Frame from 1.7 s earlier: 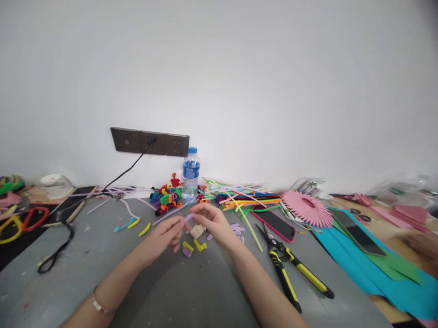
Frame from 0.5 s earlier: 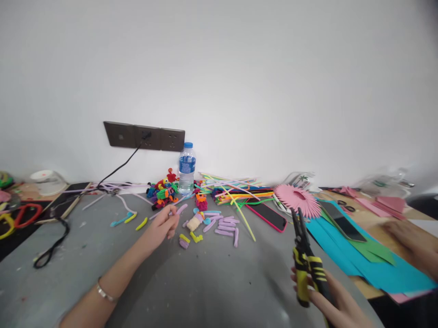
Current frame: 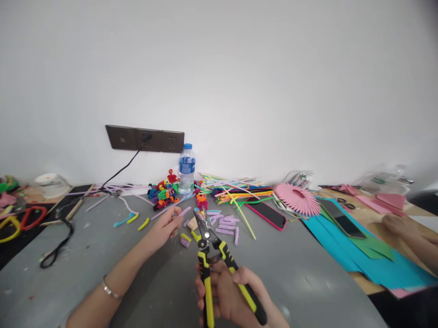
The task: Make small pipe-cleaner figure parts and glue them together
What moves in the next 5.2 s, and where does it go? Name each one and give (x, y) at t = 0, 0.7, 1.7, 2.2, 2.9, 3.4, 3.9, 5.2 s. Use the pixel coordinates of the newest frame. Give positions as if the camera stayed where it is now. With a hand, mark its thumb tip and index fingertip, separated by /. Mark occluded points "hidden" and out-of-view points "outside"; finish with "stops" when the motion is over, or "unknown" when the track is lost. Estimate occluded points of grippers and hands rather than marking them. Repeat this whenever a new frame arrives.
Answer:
yellow and black cutting pliers: (214, 255) (203, 251) (203, 250) (240, 240) (279, 246) stops
lilac pipe cleaner length: (184, 212) (188, 216) (188, 216) (180, 210) (166, 224) stops
short lilac pipe cleaner piece: hidden hidden hidden hidden (166, 201) (179, 204) (184, 212) (183, 218)
left hand: (185, 215)/(179, 219) (184, 215)/(182, 223) (183, 217)/(183, 225) (178, 211)/(175, 217) (166, 206)/(165, 205) (177, 209)/(172, 210) (183, 214)/(182, 219) (184, 219)/(180, 227)
right hand: (233, 276)/(205, 274) (216, 267)/(192, 265) (206, 263)/(193, 264) (238, 250)/(227, 245) (277, 253)/(284, 243) (212, 218)/(206, 211) (185, 203)/(186, 205) (183, 209)/(187, 208)

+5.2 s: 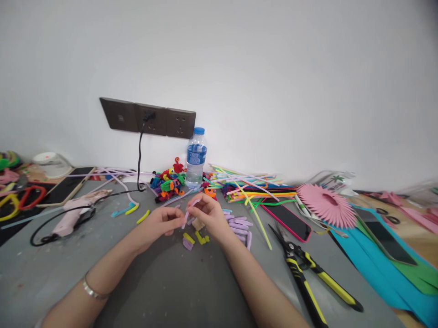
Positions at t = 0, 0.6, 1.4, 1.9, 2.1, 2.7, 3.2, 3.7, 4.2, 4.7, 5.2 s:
short lilac pipe cleaner piece: (186, 219) (197, 206) (192, 209) (193, 206) (192, 207) (201, 203) (200, 204) (188, 218) (191, 209) (242, 182) (200, 217)
yellow and lilac pipe cleaner part: (188, 241) (189, 243) (183, 210) (184, 208) (183, 208) (185, 224) (186, 242) stops
left hand: (188, 220)/(182, 228) (190, 233)/(192, 231) (187, 211)/(186, 214) (188, 211)/(187, 209) (187, 210)/(186, 206) (193, 227)/(190, 229) (176, 212)/(173, 216) (191, 221)/(183, 230) (188, 216)/(184, 223) (186, 211)/(186, 213) (191, 218)/(190, 223)
right hand: (187, 209)/(192, 206) (201, 198)/(200, 195) (194, 203)/(198, 202) (195, 202)/(199, 201) (195, 203)/(199, 202) (200, 199)/(197, 195) (202, 197)/(204, 195) (187, 212)/(188, 208) (200, 199)/(201, 198) (238, 181)/(240, 181) (207, 208)/(207, 199)

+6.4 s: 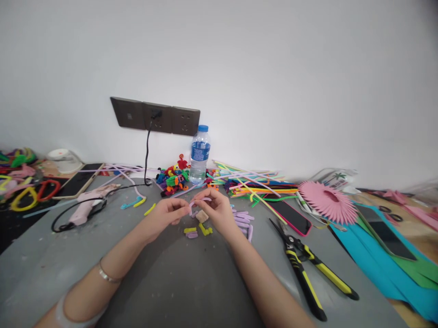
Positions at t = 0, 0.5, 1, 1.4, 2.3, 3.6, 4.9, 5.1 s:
short lilac pipe cleaner piece: (192, 206) (190, 201) (188, 199) (191, 205) (199, 214) (193, 203) (195, 206) (195, 208)
left hand: (193, 208)/(188, 215) (190, 202)/(184, 209) (187, 198)/(187, 201) (192, 206)/(191, 207) (197, 214)/(193, 225) (190, 202)/(190, 205) (193, 208)/(192, 209) (193, 209)/(190, 213)
right hand: (194, 201)/(197, 200) (194, 201)/(197, 203) (191, 201)/(193, 204) (194, 202)/(196, 206) (201, 208)/(200, 213) (194, 202)/(195, 203) (194, 207)/(197, 208) (194, 209)/(197, 208)

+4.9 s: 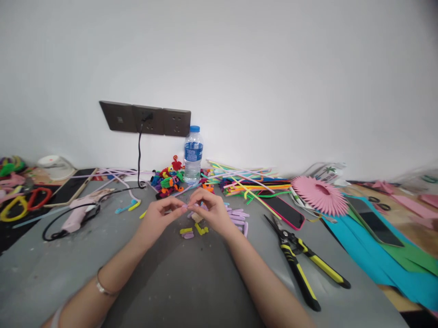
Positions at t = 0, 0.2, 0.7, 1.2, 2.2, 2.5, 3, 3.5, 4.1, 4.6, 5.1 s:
short lilac pipe cleaner piece: (189, 207) (188, 209) (191, 213) (188, 221) (183, 204) (180, 200) (183, 202) (186, 204) (187, 208) (200, 190) (195, 196)
yellow and lilac pipe cleaner part: (186, 233) (186, 233) (186, 233) (186, 233) (186, 233) (186, 233) (186, 233) (186, 233) (186, 233) (187, 234) (182, 203)
left hand: (187, 208)/(186, 210) (187, 210)/(185, 214) (190, 212)/(187, 221) (192, 220)/(183, 230) (183, 202)/(184, 206) (181, 201)/(182, 202) (183, 202)/(183, 206) (184, 205)/(182, 208) (185, 207)/(184, 211) (193, 237)/(190, 235) (186, 206)/(183, 204)
right hand: (187, 207)/(191, 208) (188, 209)/(191, 209) (191, 210)/(193, 212) (188, 218)/(192, 218) (186, 205)/(181, 206) (183, 206)/(178, 208) (188, 206)/(182, 206) (188, 205)/(185, 206) (187, 209)/(187, 210) (200, 193)/(197, 191) (193, 198)/(194, 197)

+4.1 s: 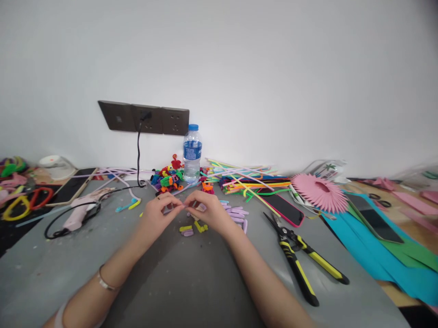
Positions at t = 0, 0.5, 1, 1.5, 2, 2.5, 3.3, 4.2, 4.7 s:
pink hot glue gun: (83, 209) (83, 209) (83, 209) (83, 209) (83, 209) (83, 209) (83, 209) (77, 195) (92, 194)
short lilac pipe cleaner piece: (186, 206) (199, 188) (194, 195) (186, 200) (187, 200) (187, 200) (186, 202) (182, 224) (182, 224)
yellow and lilac pipe cleaner part: (186, 231) (186, 232) (181, 201) (180, 200) (181, 203) (181, 201) (179, 201) (166, 194) (172, 199)
left hand: (184, 205)/(183, 209) (192, 234)/(189, 233) (185, 204)/(182, 202) (186, 203)/(181, 202) (183, 202)/(182, 204) (185, 203)/(180, 206) (182, 201)/(178, 204) (171, 190)/(171, 196) (178, 197)/(175, 200)
right hand: (186, 207)/(186, 208) (198, 191)/(196, 189) (191, 196)/(193, 196) (185, 201)/(188, 201) (187, 201)/(189, 201) (185, 202)/(188, 202) (185, 202)/(189, 203) (38, 215)/(31, 219) (72, 215)/(70, 214)

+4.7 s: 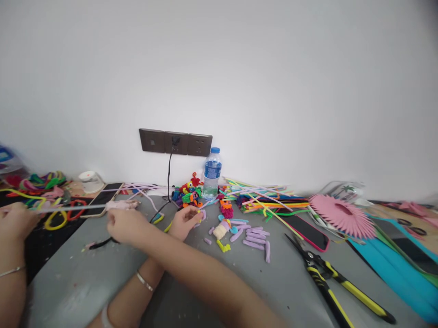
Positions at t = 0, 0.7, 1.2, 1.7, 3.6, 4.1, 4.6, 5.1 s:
pink hot glue gun: (122, 207) (244, 217) (230, 231) (231, 230) (223, 200) (121, 218) (140, 226) (140, 226)
yellow and lilac pipe cleaner part: (201, 215) (195, 203) (199, 208) (201, 208) (202, 211) (207, 219) (200, 211) (202, 210)
left hand: (205, 214)/(199, 217) (198, 205)/(196, 208) (201, 209)/(200, 209) (202, 210)/(200, 208) (204, 211)/(202, 213) (210, 217)/(207, 221) (202, 209)/(197, 209) (204, 210)/(201, 212)
right hand: (110, 225)/(107, 225) (226, 232)/(218, 217) (221, 245)/(212, 238) (221, 244)/(213, 241) (223, 201)/(216, 229) (125, 226)/(132, 207) (165, 245)/(168, 241) (208, 239)/(208, 239)

